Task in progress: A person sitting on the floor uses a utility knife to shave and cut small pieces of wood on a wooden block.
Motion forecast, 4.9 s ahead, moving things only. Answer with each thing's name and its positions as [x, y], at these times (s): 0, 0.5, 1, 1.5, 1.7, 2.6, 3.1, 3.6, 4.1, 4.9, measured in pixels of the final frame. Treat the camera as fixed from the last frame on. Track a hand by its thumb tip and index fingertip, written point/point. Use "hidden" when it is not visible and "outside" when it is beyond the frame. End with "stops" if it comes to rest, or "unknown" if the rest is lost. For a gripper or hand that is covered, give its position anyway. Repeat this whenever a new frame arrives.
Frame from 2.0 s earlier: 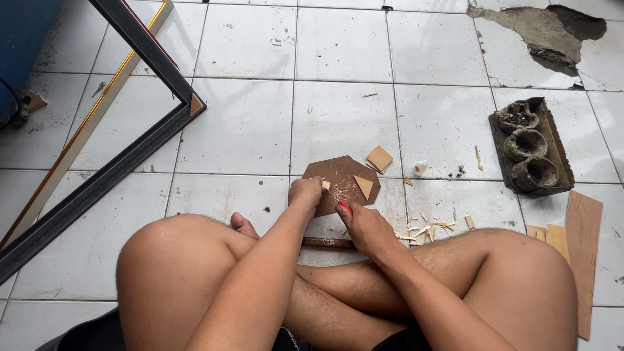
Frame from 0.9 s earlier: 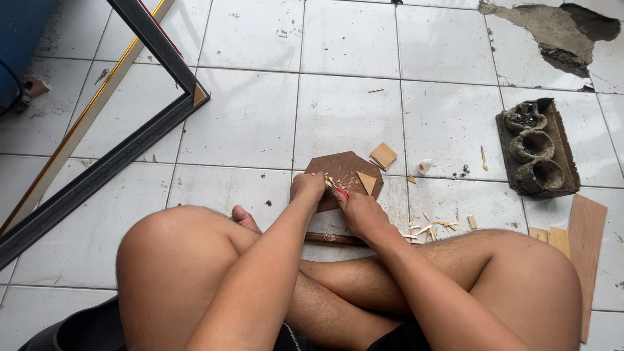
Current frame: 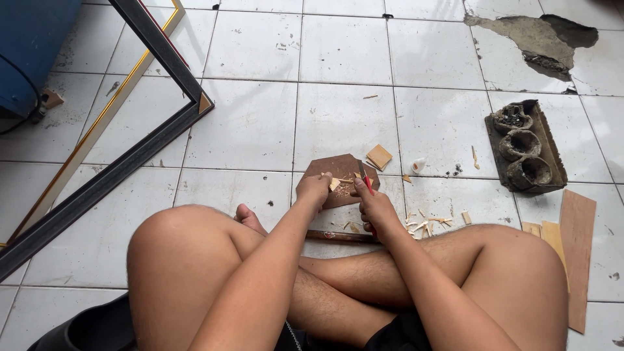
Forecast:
red utility knife: [367, 180] [364, 181] [346, 201] [347, 202] [347, 202] [340, 193] [341, 195] [339, 192] [342, 197] [370, 190]
small wooden triangle: [333, 183] [342, 185] [323, 182] [324, 182] [324, 183] [325, 184] [325, 182] [324, 185] [324, 185] [349, 183]
left hand: [329, 177]/[330, 184] [337, 182]/[337, 192] [318, 179]/[320, 186] [319, 181]/[317, 189] [318, 182]/[317, 189] [316, 182]/[319, 188] [316, 183]/[320, 189] [316, 183]/[320, 189] [314, 182]/[318, 188] [340, 175]/[338, 181]
right hand: [358, 180]/[353, 198] [349, 183]/[351, 197] [343, 200]/[344, 205] [341, 204]/[346, 208] [341, 204]/[347, 210] [337, 193]/[345, 208] [336, 197]/[348, 213] [336, 194]/[344, 205] [337, 197]/[346, 211] [361, 179]/[362, 188]

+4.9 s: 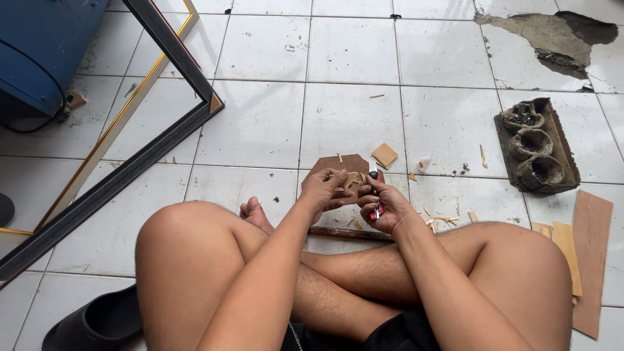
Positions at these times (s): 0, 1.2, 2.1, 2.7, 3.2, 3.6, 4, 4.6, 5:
red utility knife: [375, 187] [379, 177] [364, 171] [360, 204] [361, 202] [360, 202] [357, 199] [352, 195] [351, 192]
brown octagonal wooden board: [343, 175] [336, 182] [349, 195] stops
small wooden triangle: [354, 180] [288, 166] stops
left hand: [345, 173]/[342, 178] [374, 234]/[362, 199] [336, 175]/[337, 184] [329, 180]/[333, 190] [330, 181]/[336, 190] [328, 182]/[336, 189] [328, 181]/[338, 191] [331, 181]/[331, 188] [331, 181]/[331, 188]
right hand: [366, 176]/[367, 185] [364, 192]/[372, 193] [351, 180]/[351, 176] [355, 203]/[363, 215] [356, 203]/[364, 214] [354, 202]/[364, 216] [350, 200]/[359, 215] [350, 197]/[357, 211] [348, 192]/[358, 207]

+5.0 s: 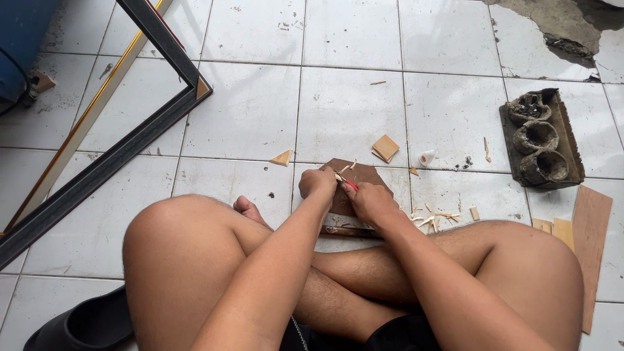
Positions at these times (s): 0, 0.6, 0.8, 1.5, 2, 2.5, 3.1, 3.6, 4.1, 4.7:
red utility knife: [349, 184] [375, 193] [380, 171] [361, 179] [360, 192] [361, 194] [358, 191] stops
left hand: [327, 173]/[327, 180] [327, 172]/[327, 178] [343, 171]/[343, 178] [329, 172]/[331, 179] stops
right hand: [346, 185]/[356, 200] [366, 189]/[371, 207] [363, 175]/[373, 192] [359, 180]/[358, 192] [356, 194]/[359, 198] [354, 195]/[359, 202] stops

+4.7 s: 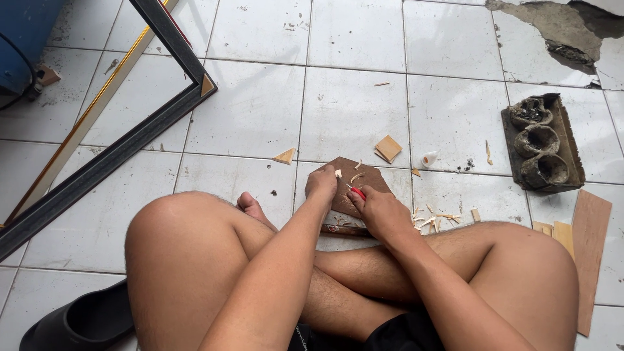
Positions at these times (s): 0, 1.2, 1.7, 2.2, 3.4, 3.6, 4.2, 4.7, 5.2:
red utility knife: [357, 192] [382, 172] [391, 176] [391, 175] [377, 162] [356, 166] [394, 140] [354, 160] [364, 167]
small wooden triangle: [338, 174] [359, 179] [365, 171] [364, 173] [277, 136] stops
small flat plywood piece: [388, 148] [388, 148] [388, 148] [388, 148] [388, 148] [388, 148] [388, 143] [346, 165] [346, 167]
left hand: [332, 171]/[336, 180] [360, 174]/[354, 182] [353, 158]/[352, 165] [352, 163]/[348, 169] [294, 158]/[293, 156] [333, 191]/[330, 179] [339, 193]/[321, 177] [319, 172]/[320, 164] [330, 176]/[335, 177]
right hand: [352, 193]/[362, 202] [369, 170]/[370, 175] [380, 162]/[382, 168] [379, 161]/[384, 170] [366, 170]/[368, 168] [354, 178]/[356, 169] [387, 157]/[400, 139] [344, 178]/[355, 154] [356, 171]/[362, 179]

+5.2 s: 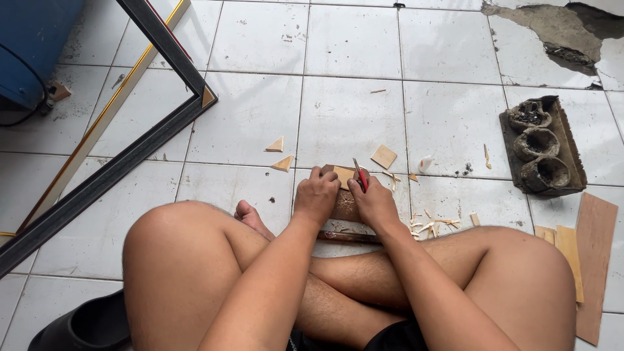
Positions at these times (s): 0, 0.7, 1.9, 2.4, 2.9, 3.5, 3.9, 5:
red utility knife: [362, 177] [346, 180] [357, 204] [371, 204] [369, 182] [345, 181] [345, 182] [358, 209]
left hand: [330, 186]/[335, 187] [327, 181]/[334, 187] [331, 186]/[332, 187] [335, 189]/[337, 188] [325, 187]/[326, 174] [326, 186]/[330, 188] stops
right hand: [354, 182]/[361, 189] [345, 185]/[356, 195] [356, 214]/[367, 224] [366, 206]/[372, 222] [360, 185]/[361, 199] [344, 186]/[353, 195] [342, 187]/[353, 195] [354, 217]/[365, 226]

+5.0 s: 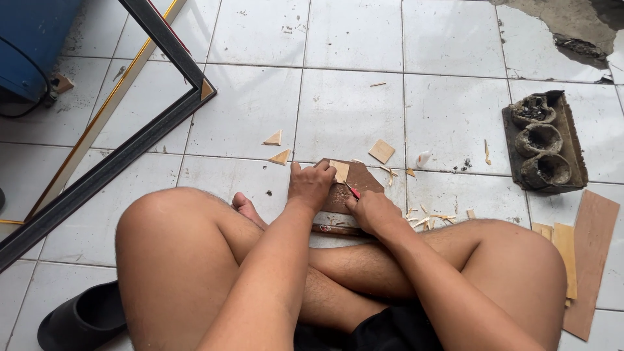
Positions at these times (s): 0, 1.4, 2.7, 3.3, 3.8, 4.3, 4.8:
red utility knife: [354, 193] [377, 166] [352, 198] [346, 190] [347, 186] [374, 172] [371, 171]
left hand: [328, 174]/[327, 177] [326, 173]/[325, 170] [325, 175]/[329, 188] [328, 177]/[332, 188] [327, 177]/[332, 185] [354, 173]/[344, 178] [342, 177]/[336, 176]
right hand: [350, 201]/[361, 211] [365, 183]/[370, 177] [348, 201]/[358, 201] [343, 195]/[355, 202] [346, 187]/[354, 194] [359, 170]/[360, 176] [353, 170]/[357, 176]

